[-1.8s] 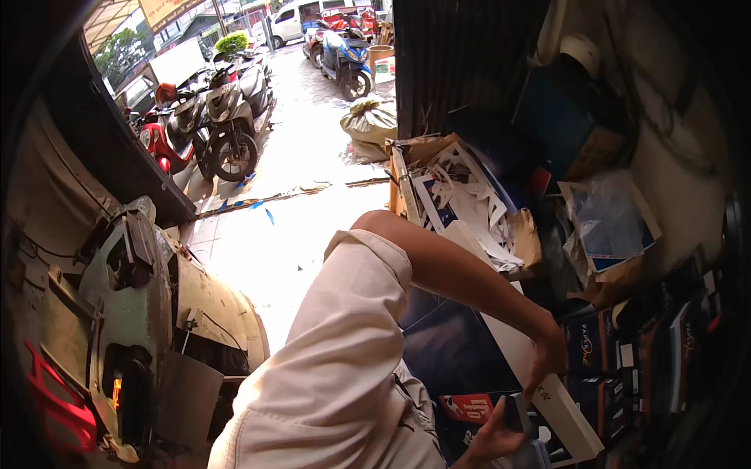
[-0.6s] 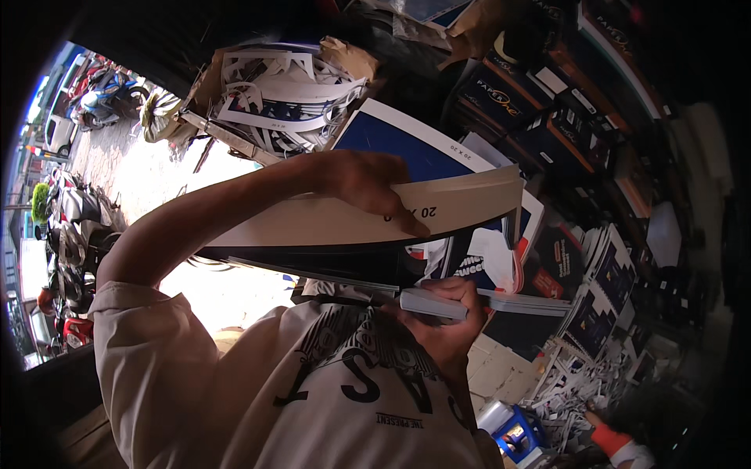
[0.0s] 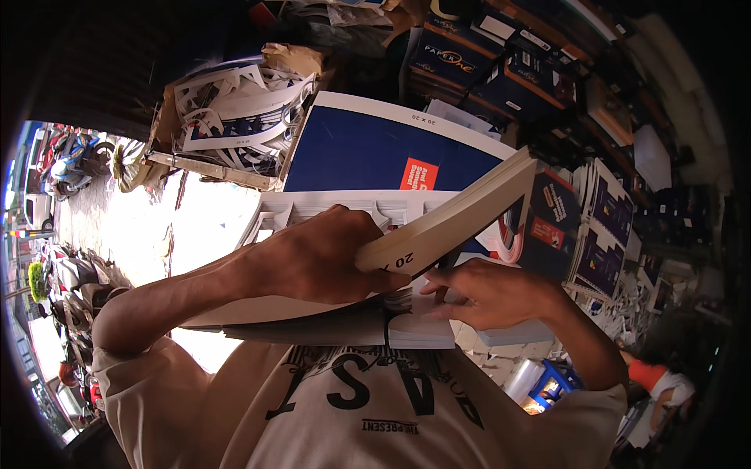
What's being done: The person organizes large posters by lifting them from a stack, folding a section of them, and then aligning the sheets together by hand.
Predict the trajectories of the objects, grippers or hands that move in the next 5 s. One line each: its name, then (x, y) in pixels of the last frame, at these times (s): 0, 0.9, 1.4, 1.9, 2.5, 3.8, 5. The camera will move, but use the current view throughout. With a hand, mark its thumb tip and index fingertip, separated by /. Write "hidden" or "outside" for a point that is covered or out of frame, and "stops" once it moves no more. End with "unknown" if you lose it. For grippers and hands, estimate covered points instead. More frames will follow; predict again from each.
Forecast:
bundle of navy die-cut printed sheets with white borders: (405, 293) (371, 303) (367, 299) (354, 312) (335, 242) (318, 207) (320, 210)
left hand: (403, 282)/(372, 269) (356, 302)/(358, 277) (322, 312)/(357, 277) (299, 326)/(284, 242) (337, 286)/(349, 257) (357, 275)/(363, 250) (231, 245)/(231, 229)
right hand: (445, 314)/(442, 294) (396, 322)/(382, 302) (439, 376)/(428, 315) (362, 333)/(358, 290) (339, 229)/(364, 222) (432, 307)/(435, 263) (248, 135)/(275, 105)

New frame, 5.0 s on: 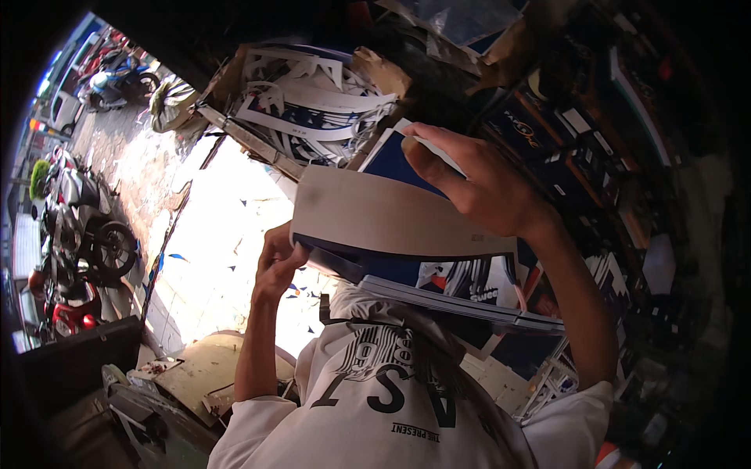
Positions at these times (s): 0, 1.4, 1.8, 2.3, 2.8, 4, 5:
bundle of navy die-cut printed sheets with white borders: (417, 258) (407, 255) (421, 262) (441, 268) (458, 248) (454, 212) (425, 238)
left hand: (296, 253)/(298, 235) (344, 197)/(342, 192) (410, 201)/(399, 182) (413, 208)/(412, 198) (384, 183)/(387, 191) (382, 158)/(377, 179) (404, 168)/(401, 175)
right hand: (399, 172)/(409, 141) (387, 209)/(402, 190) (400, 162)/(405, 159) (393, 182)/(409, 178) (382, 163)/(399, 161) (418, 158)/(420, 148) (427, 165)/(445, 170)

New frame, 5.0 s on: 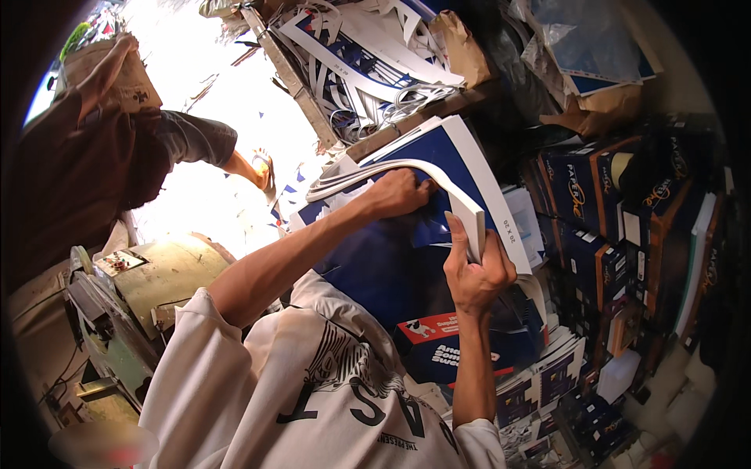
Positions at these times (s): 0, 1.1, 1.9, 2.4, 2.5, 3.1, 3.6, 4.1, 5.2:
bundle of navy die-cut printed sheets with white borders: (411, 281) (415, 291) (448, 288) (418, 270) (413, 275) (418, 276) (422, 278) (424, 288) (437, 273)
left hand: (432, 184)/(425, 185) (443, 203)/(414, 209) (423, 149)/(417, 150) (423, 171)/(424, 160) (443, 177)/(430, 174) (439, 203)/(437, 198) (426, 200)/(445, 191) unknown
right hand: (455, 215)/(472, 228) (463, 229)/(479, 229) (430, 165)/(457, 177) (449, 157)/(476, 157) (466, 177)/(492, 180) (378, 204)/(411, 211) (392, 216)/(420, 219) (384, 227)/(403, 240) (355, 225)/(397, 249)

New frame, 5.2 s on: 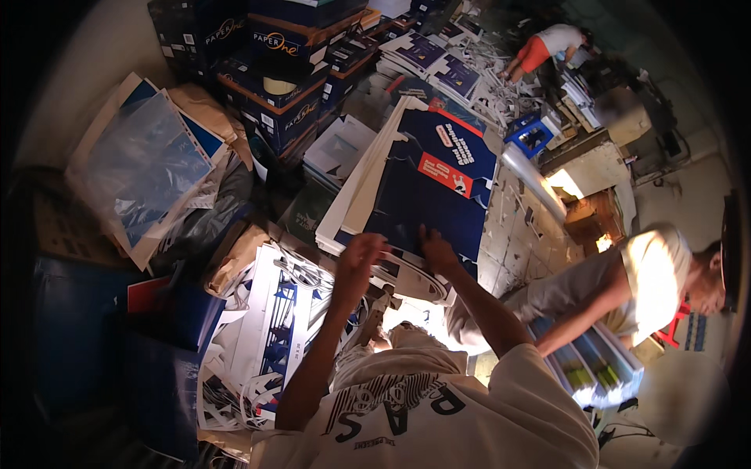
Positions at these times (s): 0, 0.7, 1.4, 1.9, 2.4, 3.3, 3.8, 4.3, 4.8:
bundle of navy die-cut printed sheets with white borders: (428, 193) (428, 194) (430, 199) (439, 199) (443, 201) (443, 220) (453, 228) (446, 205) (442, 210)
left hand: (378, 238)/(378, 234) (358, 215)/(361, 218) (381, 230)/(352, 231) (380, 217)/(366, 223) (405, 219)/(397, 226) (379, 219)/(381, 231) (386, 214)/(382, 227) (397, 205)/(388, 205) (393, 215)/(387, 215)
right hand: (426, 264)/(427, 227) (400, 254)/(401, 221) (369, 205)/(328, 160) (369, 220)/(359, 203) (385, 233)/(355, 215) (380, 214)/(378, 206) (401, 218)/(393, 208) (377, 214)/(363, 196) (387, 201)/(370, 188)

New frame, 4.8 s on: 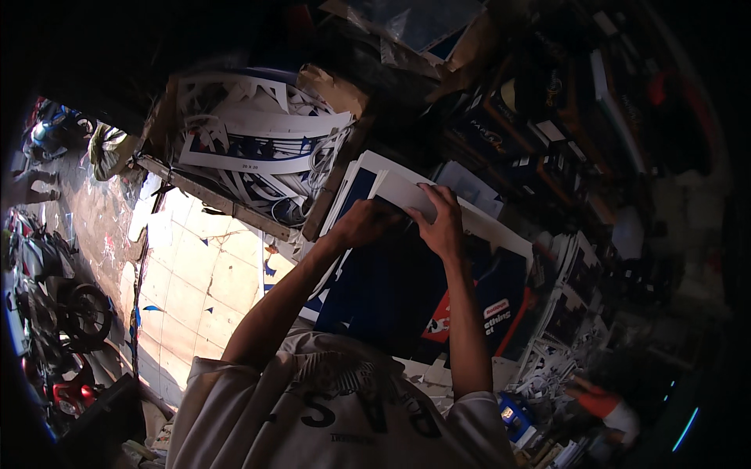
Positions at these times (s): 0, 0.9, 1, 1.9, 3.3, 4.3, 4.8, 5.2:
bundle of navy die-cut printed sheets with white borders: (411, 281) (420, 290) (414, 288) (404, 286) (429, 290) (421, 284) (412, 297) (406, 294)
left hand: (394, 220)/(394, 217) (387, 219)/(380, 217) (387, 219)/(380, 218) (397, 224)/(391, 221) (399, 249)/(400, 238) (398, 251)/(382, 233) (395, 266)/(395, 250) (396, 265)/(399, 242)
right hand: (409, 207)/(421, 185) (402, 214)/(416, 201) (400, 214)/(414, 202) (452, 228)/(460, 222) (396, 241)/(405, 211) (380, 199)/(403, 189) (380, 206)/(409, 190) (375, 212)/(405, 187)

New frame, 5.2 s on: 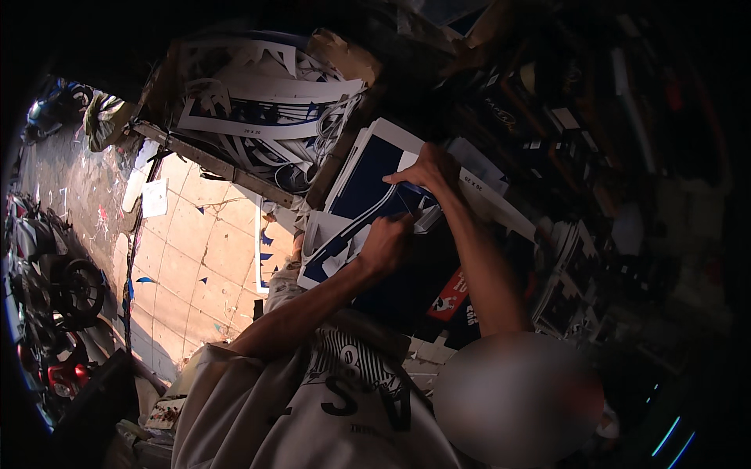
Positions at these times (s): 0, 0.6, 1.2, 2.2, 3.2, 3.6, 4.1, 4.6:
bundle of navy die-cut printed sheets with white borders: (417, 270) (425, 261) (437, 265) (439, 265) (439, 260) (437, 258) (434, 259) (437, 276)
left hand: (410, 239)/(415, 215) (406, 250)/(414, 234) (418, 208)/(406, 209) (395, 188)/(385, 199) (394, 195)/(382, 198) (379, 236)/(389, 213) (367, 255)/(389, 238) (387, 298)/(415, 274)
right hand: (390, 182)/(422, 160) (405, 170)/(431, 174) (428, 244)/(432, 206) (414, 214)/(417, 212) (406, 175)/(418, 129) (395, 192)/(403, 171) (397, 198)/(419, 192) (430, 136)/(447, 133)

